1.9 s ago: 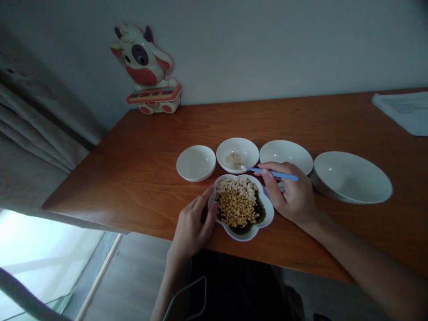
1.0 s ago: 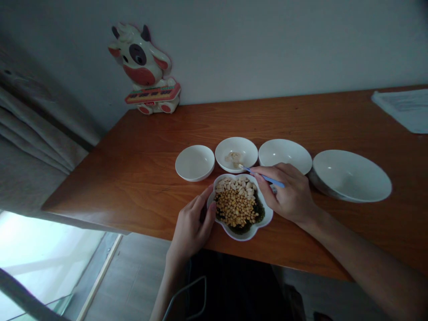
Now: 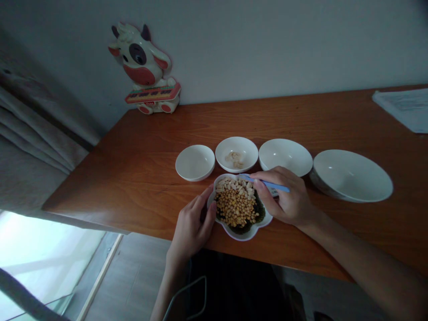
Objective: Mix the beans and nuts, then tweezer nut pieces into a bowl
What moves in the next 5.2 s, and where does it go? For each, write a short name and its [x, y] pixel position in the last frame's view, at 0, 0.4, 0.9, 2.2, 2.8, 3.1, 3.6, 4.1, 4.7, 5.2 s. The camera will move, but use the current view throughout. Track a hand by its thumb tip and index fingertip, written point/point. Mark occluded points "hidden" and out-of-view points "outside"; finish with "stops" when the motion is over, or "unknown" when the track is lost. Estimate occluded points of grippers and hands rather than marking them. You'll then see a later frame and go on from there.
blue tweezers: [266, 184] [262, 187] [259, 187] [255, 187] [254, 186] [256, 186] [268, 177] [268, 178] [260, 191] [257, 194]
pale nut piece: hidden hidden hidden hidden hidden [234, 182] [240, 166] hidden hidden hidden
right hand: [256, 185]/[251, 177] [253, 189]/[248, 185] [252, 190]/[245, 184] [248, 189]/[243, 186] [249, 189]/[240, 182] [250, 189]/[243, 182] [260, 180]/[252, 172] [259, 180]/[253, 173] [253, 193]/[244, 188] [251, 196]/[241, 192]

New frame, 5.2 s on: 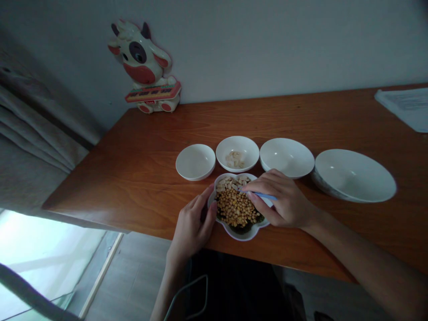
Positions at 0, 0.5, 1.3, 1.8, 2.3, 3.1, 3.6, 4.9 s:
blue tweezers: [258, 193] [256, 194] [258, 190] [256, 193] [255, 190] [256, 190] [255, 188] [271, 174]
right hand: [252, 196]/[241, 192] [250, 197]/[243, 194] [252, 192]/[247, 190] [250, 195]/[243, 193] [250, 192]/[242, 188] [251, 192]/[242, 189] [249, 190]/[241, 187] [262, 177]/[255, 169]

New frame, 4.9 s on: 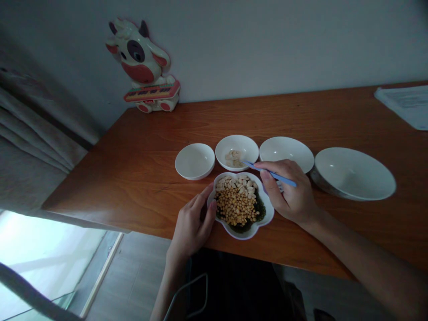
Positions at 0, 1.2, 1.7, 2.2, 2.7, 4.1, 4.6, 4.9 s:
blue tweezers: [270, 173] [262, 183] [267, 183] [265, 185] [268, 184] [274, 180] [267, 182] [268, 182]
right hand: [261, 175]/[254, 168] [253, 185]/[249, 184] [261, 181]/[254, 179] [259, 184]/[252, 183] [262, 183]/[252, 176] [268, 177]/[260, 177] [261, 180]/[255, 178] [263, 180]/[253, 174]

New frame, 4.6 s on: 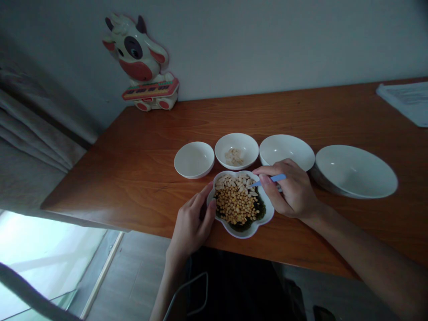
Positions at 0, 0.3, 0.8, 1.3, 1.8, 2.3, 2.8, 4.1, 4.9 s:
blue tweezers: [267, 180] [268, 180] [284, 175] [281, 163] [278, 163] [274, 171] [272, 173] [268, 175] [261, 181]
pale nut piece: hidden hidden [250, 177] [249, 163] hidden hidden hidden hidden hidden
right hand: [261, 179]/[255, 176] [263, 179]/[253, 172] [277, 171]/[266, 165] [278, 162]/[268, 155] [272, 163]/[264, 156] [271, 170]/[263, 165] [266, 171]/[258, 166] [262, 173]/[255, 169] [258, 183]/[247, 174]

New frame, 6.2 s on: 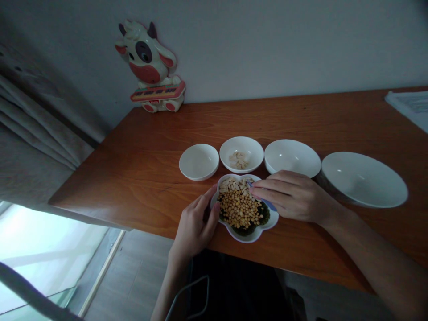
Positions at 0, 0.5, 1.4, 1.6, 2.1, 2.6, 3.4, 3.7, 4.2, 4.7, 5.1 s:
blue tweezers: [260, 197] [261, 196] [262, 197] [263, 196] [261, 197] [260, 196] [272, 196] [276, 186] [275, 181] [274, 188] [244, 180]
right hand: [262, 194]/[253, 193] [262, 194]/[253, 192] [262, 193]/[254, 190] [261, 194]/[254, 191] [262, 194]/[251, 192] [260, 193]/[252, 191] [268, 191]/[257, 187] [269, 183]/[262, 174] [270, 179]/[263, 167] [268, 182]/[260, 179] [236, 184]/[229, 182]

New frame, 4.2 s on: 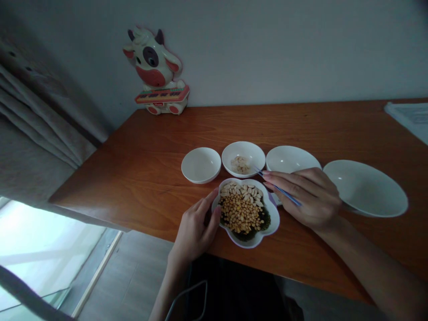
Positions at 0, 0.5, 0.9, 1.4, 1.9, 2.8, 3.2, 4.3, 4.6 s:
blue tweezers: [277, 187] [276, 193] [247, 185] [248, 185] [249, 188] [247, 186] [248, 184] stops
right hand: [271, 185]/[265, 173] [269, 188]/[262, 184] [238, 188]/[232, 186] [243, 188]/[239, 188] [244, 190]/[237, 189] [243, 190]/[235, 185] [244, 187]/[241, 186] [245, 181]/[255, 193] [247, 183]/[252, 192]

